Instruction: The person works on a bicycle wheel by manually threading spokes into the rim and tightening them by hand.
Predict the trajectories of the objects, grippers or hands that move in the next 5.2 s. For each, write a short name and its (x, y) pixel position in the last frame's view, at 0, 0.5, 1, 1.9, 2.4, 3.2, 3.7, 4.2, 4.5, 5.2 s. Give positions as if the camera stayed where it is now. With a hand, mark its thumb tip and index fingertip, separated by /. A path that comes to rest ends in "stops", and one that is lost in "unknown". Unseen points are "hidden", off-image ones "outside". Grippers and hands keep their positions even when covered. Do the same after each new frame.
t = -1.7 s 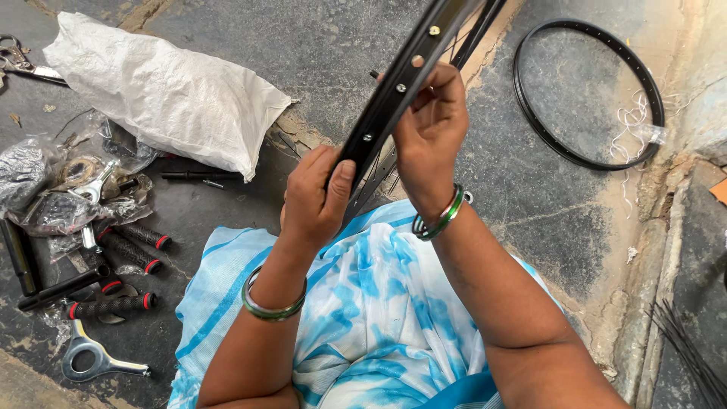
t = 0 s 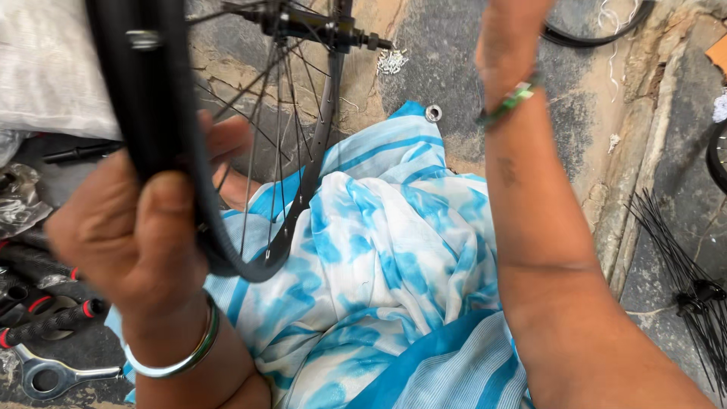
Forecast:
black spoked bicycle wheel: (227, 102) (239, 56) (204, 42) (246, 75) (256, 74) (256, 78) (256, 40) (273, 30) (271, 31) (279, 19)
left hand: (173, 171)/(203, 130) (175, 140)/(190, 109) (191, 145)/(208, 116) (257, 152)/(278, 113) (273, 149)/(267, 125) (246, 199)/(196, 121) (225, 126)/(208, 119) (245, 134)/(213, 117) (229, 123)/(227, 107) (237, 131)/(248, 114)
right hand: outside/(438, 7) (383, 83)/(380, 73) (397, 58)/(398, 56) (226, 149)/(113, 107) (160, 198)/(112, 138) (173, 206)/(117, 150) (274, 101)/(238, 64) (255, 116)/(262, 113) (269, 115)/(238, 100) (272, 133)/(257, 96)

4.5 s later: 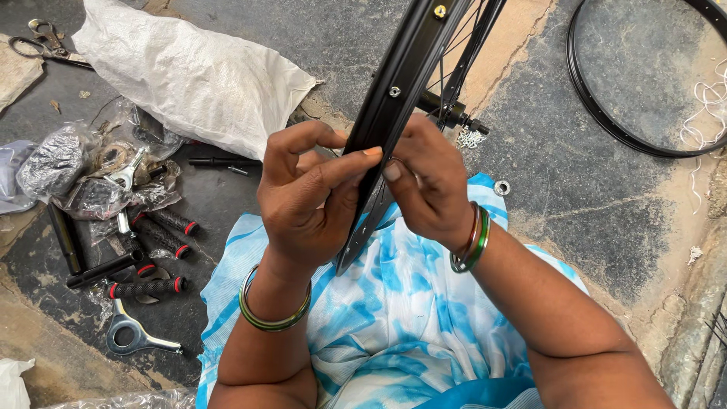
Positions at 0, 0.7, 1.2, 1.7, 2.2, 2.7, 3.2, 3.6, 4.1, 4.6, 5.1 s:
black spoked bicycle wheel: (407, 108) (416, 102) (425, 101) (419, 106) (420, 108) (425, 110) (416, 105) (419, 115) (422, 108) (408, 112) (374, 101)
small silver spoke nipple: hidden hidden (380, 170) (373, 172) (376, 165) (370, 137) (344, 128) hidden hidden hidden hidden
left hand: (364, 162)/(370, 151) (367, 168)/(380, 158) (378, 177)/(363, 158) (357, 172)/(363, 151) (356, 166)/(341, 144) (347, 181)/(309, 156) (351, 164)/(328, 112) (341, 126)/(322, 52) (374, 145)/(384, 125) (391, 145)/(376, 137) (379, 142)/(364, 137)
right hand: (385, 162)/(370, 148) (388, 174)/(386, 147) (380, 152)/(400, 156) (375, 168)/(373, 153) (386, 174)/(388, 146) (379, 132)/(395, 138) (406, 185)/(419, 164) (394, 196)/(402, 164) (408, 175)/(415, 96) (377, 172)/(401, 121) (408, 180)/(410, 178)

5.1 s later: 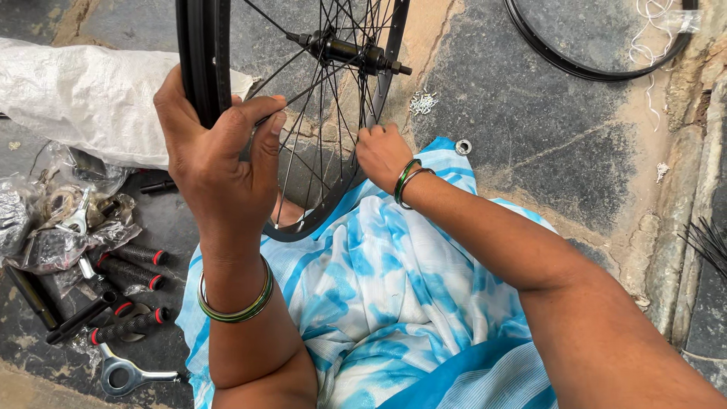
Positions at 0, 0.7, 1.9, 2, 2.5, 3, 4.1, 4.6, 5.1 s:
black spoked bicycle wheel: (301, 80) (306, 72) (303, 78) (305, 75) (308, 80) (304, 92) (301, 87) (293, 90) (320, 59)
small silver spoke nipple: hidden hidden hidden hidden hidden hidden hidden (431, 132) (455, 62)
left hand: (289, 110)/(276, 109) (294, 121)/(281, 110) (281, 120)/(270, 113) (284, 123)/(273, 115) (275, 134)/(295, 103) (278, 130)/(296, 100) (272, 142)/(275, 128) (265, 139)/(270, 128) (304, 139)/(316, 104)
right hand: (366, 155)/(369, 153) (353, 100)/(359, 92) (330, 146)/(309, 133) (331, 113)/(307, 97) (304, 105)/(294, 96) (451, 65)/(454, 46) (448, 121)/(449, 119) (437, 135)/(438, 132) (460, 64)/(459, 57)

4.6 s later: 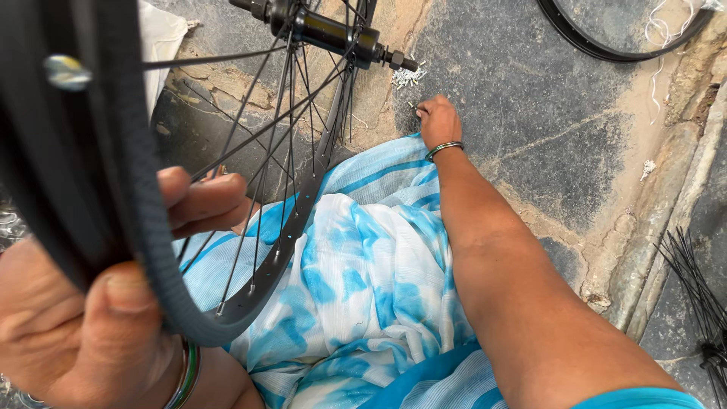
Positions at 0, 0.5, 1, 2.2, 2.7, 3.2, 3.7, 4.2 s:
black spoked bicycle wheel: (204, 125) (249, 92) (217, 161) (252, 127) (226, 209) (237, 209) (237, 113) (226, 93)
small silver spoke nipple: (412, 107) (458, 40) hidden hidden hidden hidden hidden hidden
left hand: (139, 244)/(167, 183) (221, 235)/(244, 167) (275, 217)/(284, 156) (266, 223)/(236, 162) (245, 234)/(228, 180) (177, 222)/(111, 203) (199, 197)/(172, 178) (186, 193)/(175, 181)
right hand: (419, 112)/(420, 108) (464, 43)/(465, 33) (183, 316)/(26, 280) (160, 282)/(71, 214) (145, 270)/(130, 249) unknown

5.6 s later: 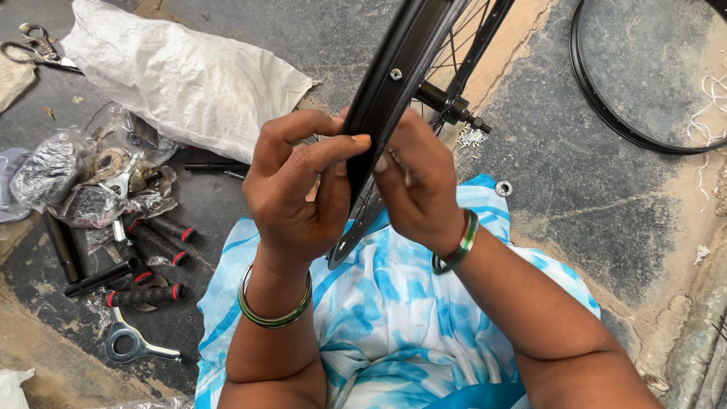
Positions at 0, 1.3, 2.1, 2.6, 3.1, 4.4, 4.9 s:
black spoked bicycle wheel: (407, 97) (419, 89) (383, 108) (369, 105) (372, 148) (401, 108) (396, 120)
left hand: (347, 146)/(357, 139) (322, 163)/(329, 149) (343, 162)/(369, 141) (340, 161)/(367, 141) (327, 169)/(355, 154) (372, 179)/(399, 146) (383, 181)/(402, 162)
right hand: (372, 156)/(362, 134) (358, 110)/(375, 109) (408, 59)/(392, 45) (407, 40)/(411, 42) unknown

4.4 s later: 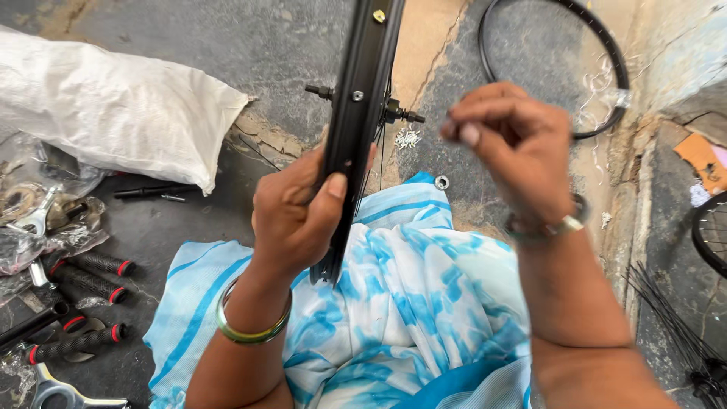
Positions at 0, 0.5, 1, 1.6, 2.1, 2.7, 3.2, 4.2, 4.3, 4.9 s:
black spoked bicycle wheel: (359, 108) (358, 116) (358, 113) (366, 109) (352, 114) (381, 99) (384, 92) (388, 99) (391, 101) (383, 100)
small silver spoke nipple: (449, 116) hidden hidden hidden hidden (325, 155) hidden hidden hidden hidden
left hand: (338, 175)/(360, 144) (348, 177)/(363, 160) (361, 181)/(355, 184) (345, 184)/(330, 154) (323, 158)/(314, 152) (330, 157)/(316, 141) (320, 158)/(318, 150) (327, 166)/(321, 154) (324, 165)/(324, 152) (340, 161)/(344, 147)
right hand: (465, 126)/(461, 119) (355, 171)/(303, 127) (334, 198)/(284, 148) (308, 192)/(304, 155) (376, 133)/(366, 103) (334, 155)/(327, 135) (335, 158)/(334, 128) (329, 169)/(319, 138) (328, 167)/(325, 144) (352, 167)/(358, 139)

